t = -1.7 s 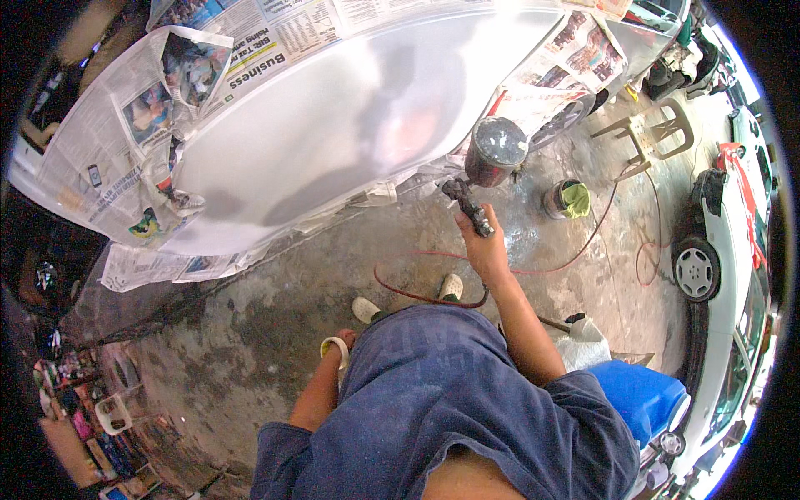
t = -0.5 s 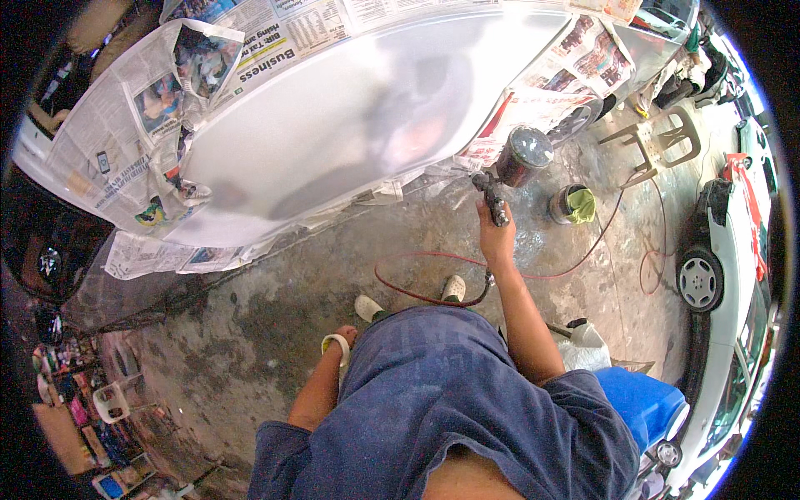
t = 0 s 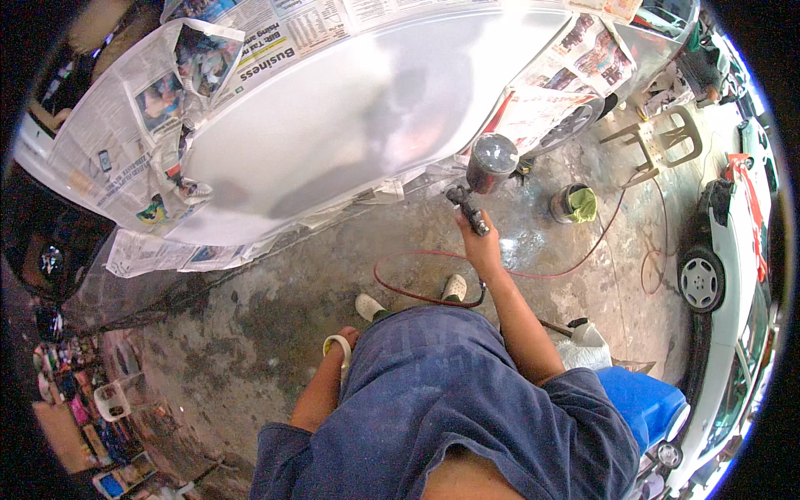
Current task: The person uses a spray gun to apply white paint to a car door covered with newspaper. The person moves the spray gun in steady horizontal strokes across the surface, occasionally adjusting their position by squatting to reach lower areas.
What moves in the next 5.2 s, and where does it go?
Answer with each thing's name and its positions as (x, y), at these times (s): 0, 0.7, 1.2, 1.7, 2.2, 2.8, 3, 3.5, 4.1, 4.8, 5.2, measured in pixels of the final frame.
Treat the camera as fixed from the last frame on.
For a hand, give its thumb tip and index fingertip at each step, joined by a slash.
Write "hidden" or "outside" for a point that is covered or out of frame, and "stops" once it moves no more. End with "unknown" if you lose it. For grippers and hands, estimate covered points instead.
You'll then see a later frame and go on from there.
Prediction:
spray gun with metal paint cup: (481, 181) (467, 182) (465, 185) (460, 184) (484, 180) (518, 173) (521, 176) (470, 183) (487, 180) (526, 161) (461, 181)
red air hose: (432, 300) (423, 302) (420, 300) (418, 301) (426, 299) (433, 289) (436, 277) (429, 299) (430, 299) (442, 275) (423, 301)
right hand: (460, 218)/(469, 217) (451, 217)/(459, 217) (447, 218)/(457, 217) (444, 215)/(454, 216) (462, 210)/(470, 212) (484, 204)/(496, 210) (485, 204)/(497, 209) (452, 218)/(463, 215) (466, 212)/(476, 211) (488, 196)/(498, 199) (445, 220)/(456, 215)

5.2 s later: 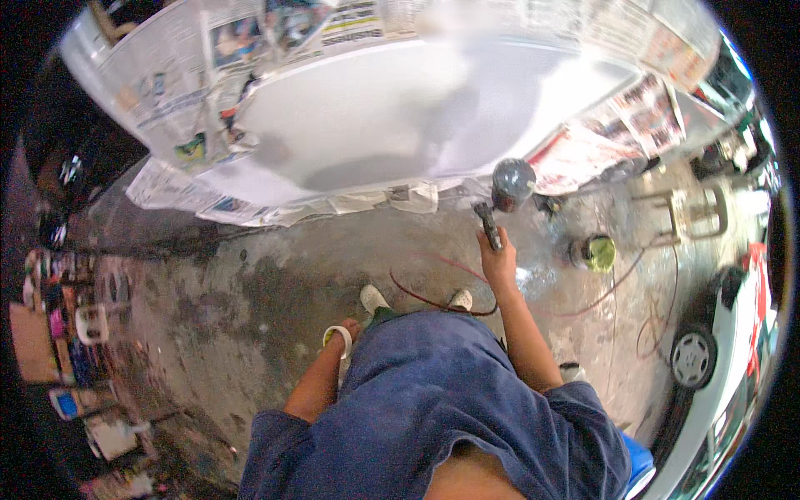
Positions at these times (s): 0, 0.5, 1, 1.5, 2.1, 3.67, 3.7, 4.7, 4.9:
spray gun with metal paint cup: (504, 201) (388, 206) (309, 209) (303, 208) (260, 223) (227, 234) (225, 234) (212, 236) (217, 239)
red air hose: (438, 305) (383, 306) (296, 303) (288, 318) (299, 296) (247, 304) stops
left hand: (358, 328)/(358, 328) (343, 325)/(344, 326) (285, 323)/(287, 327) (294, 331)/(297, 335) (260, 312)/(261, 316) (252, 313)/(249, 316) stops
right hand: (480, 234)/(490, 232) (386, 255)/(391, 227) (295, 255)/(308, 237) (287, 256)/(300, 244) (242, 263)/(259, 260) (209, 269)/(227, 262) (207, 269)/(225, 263) (202, 273)/(214, 266) (205, 274)/(218, 268)

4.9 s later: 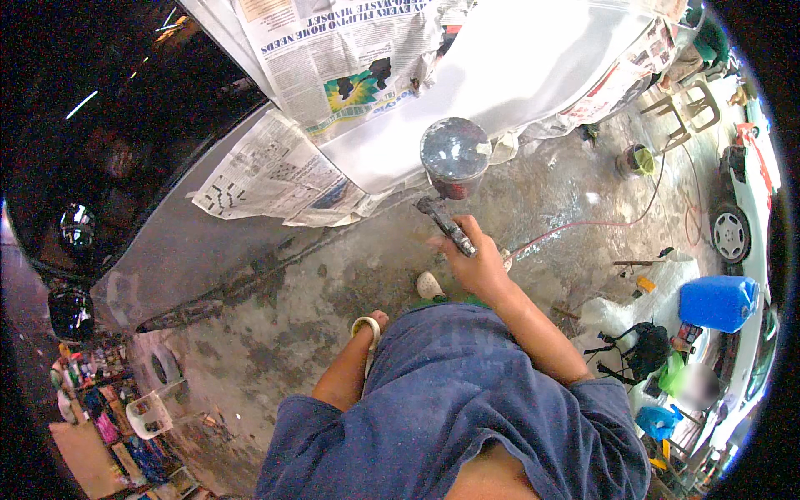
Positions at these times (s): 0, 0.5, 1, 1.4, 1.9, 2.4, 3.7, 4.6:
spray gun with metal paint cup: (450, 186) (471, 182) (503, 170) (513, 224) (500, 215) (473, 202) (484, 205) (485, 205)
red air hose: (550, 232) (547, 230) (566, 229) (567, 227) (533, 221) (508, 241) (514, 248) (547, 246)
left hand: (386, 318)/(385, 320) (387, 313)/(380, 319) (397, 307)/(394, 313) (426, 352)/(432, 347) (491, 329)/(494, 327) (500, 290)/(500, 286) (462, 248)/(463, 244) (467, 244)/(467, 239)
right hand: (439, 242)/(453, 227) (451, 237)/(467, 224) (473, 228)/(484, 206) (487, 267)/(496, 244) (479, 242)/(485, 227) (460, 225)/(466, 213) (468, 225)/(473, 224) (471, 229)/(474, 226)

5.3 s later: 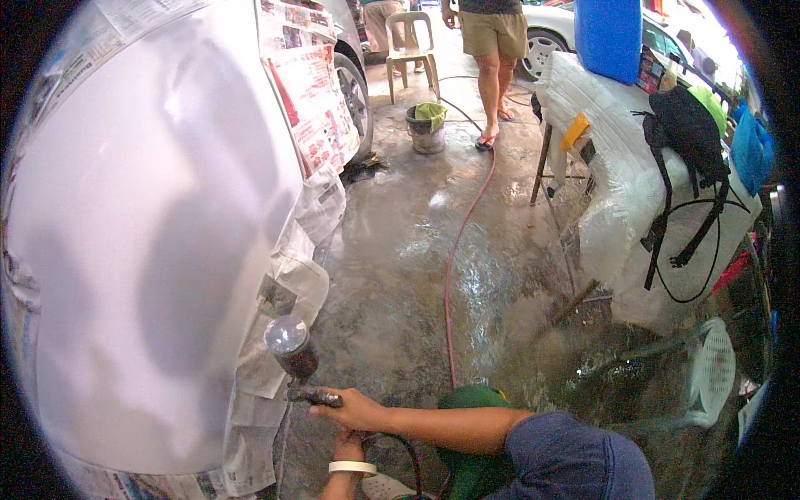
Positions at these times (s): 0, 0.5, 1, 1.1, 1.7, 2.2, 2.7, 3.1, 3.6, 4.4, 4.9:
spray gun with metal paint cup: (298, 362) (303, 360) (301, 359) (302, 359) (304, 360) (312, 372) (210, 471) hidden hidden hidden hidden
red air hose: (448, 294) (449, 291) (445, 296) (446, 296) (449, 353) (430, 376) (373, 424) hidden hidden hidden hidden
left hand: (363, 427)/(362, 419) (364, 424)/(359, 414) (360, 420)/(353, 411) (361, 421)/(353, 411) (354, 421)/(341, 410) (327, 405)/(318, 400) outside/(255, 499) unknown
right hand: (313, 411)/(310, 395) (315, 408)/(315, 392) (315, 408)/(316, 389) (316, 408)/(316, 388) (319, 409)/(315, 385) (332, 419)/(327, 395) outside/(240, 498) unknown

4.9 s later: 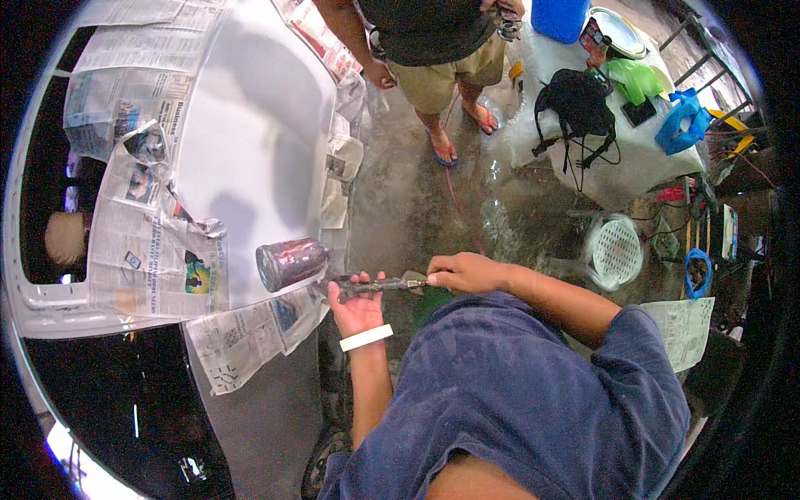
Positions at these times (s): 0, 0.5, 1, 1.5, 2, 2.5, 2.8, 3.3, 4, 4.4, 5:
spray gun with metal paint cup: (315, 270) (323, 264) (310, 271) (283, 229) (275, 220) (284, 208) (293, 190) (333, 162) (379, 192) (363, 188) (267, 263)
red air hose: (458, 219) (466, 213) (487, 225) (462, 207) (457, 192) (453, 199) (452, 194) (465, 177) (434, 197) (416, 189) (370, 223)
left hand: (328, 284)/(344, 279) (337, 281)/(352, 276) (316, 285)/(335, 281) (282, 265)/(303, 256) (273, 249)/(293, 247) (280, 237)/(311, 237) (293, 229)/(320, 219) (346, 214)/(373, 211) (407, 231)/(398, 223) (387, 236)/(369, 224) (337, 304)/(337, 294)
right hand: (433, 283)/(427, 283) (421, 288)/(429, 296) (430, 282)/(418, 274) (409, 255)/(400, 239) (403, 283)/(395, 267) (402, 277)/(401, 260) (409, 260)/(411, 262) (441, 257)/(439, 265) (492, 263)/(492, 247) (387, 263)/(376, 213) (287, 303)/(295, 283)

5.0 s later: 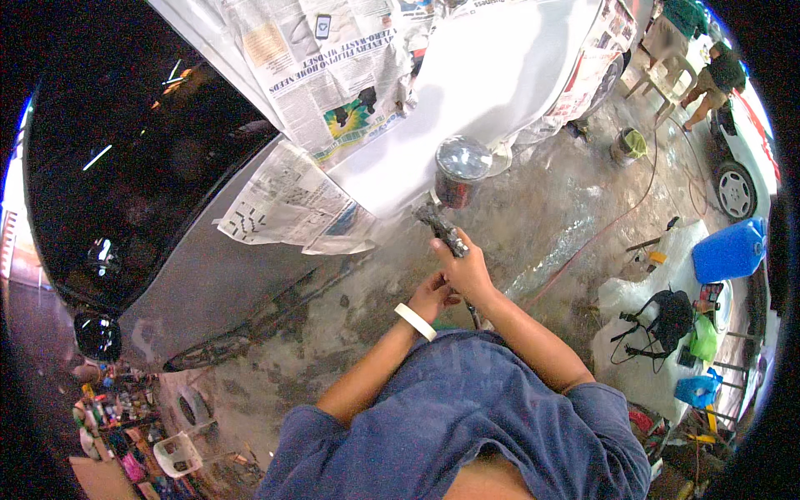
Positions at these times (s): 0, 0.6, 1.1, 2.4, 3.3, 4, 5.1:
spray gun with metal paint cup: (452, 194) (437, 179) (442, 171) (488, 142) (512, 117) (527, 162) (623, 160)
red air hose: (562, 269) (508, 237) (513, 238) (542, 221) (555, 204) (580, 210) (663, 168)
left hand: (452, 283)/(456, 274) (443, 263)/(449, 260) (444, 265)/(451, 265) (478, 235)/(482, 236) (494, 209)/(498, 209) (502, 239)/(500, 245) (625, 179)/(631, 182)
right hand: (436, 244)/(447, 233) (414, 220)/(432, 214) (420, 215)/(439, 212) (463, 177)/(478, 179) (480, 149)/(494, 154) (500, 192)/(506, 193) (596, 193)/(595, 190)

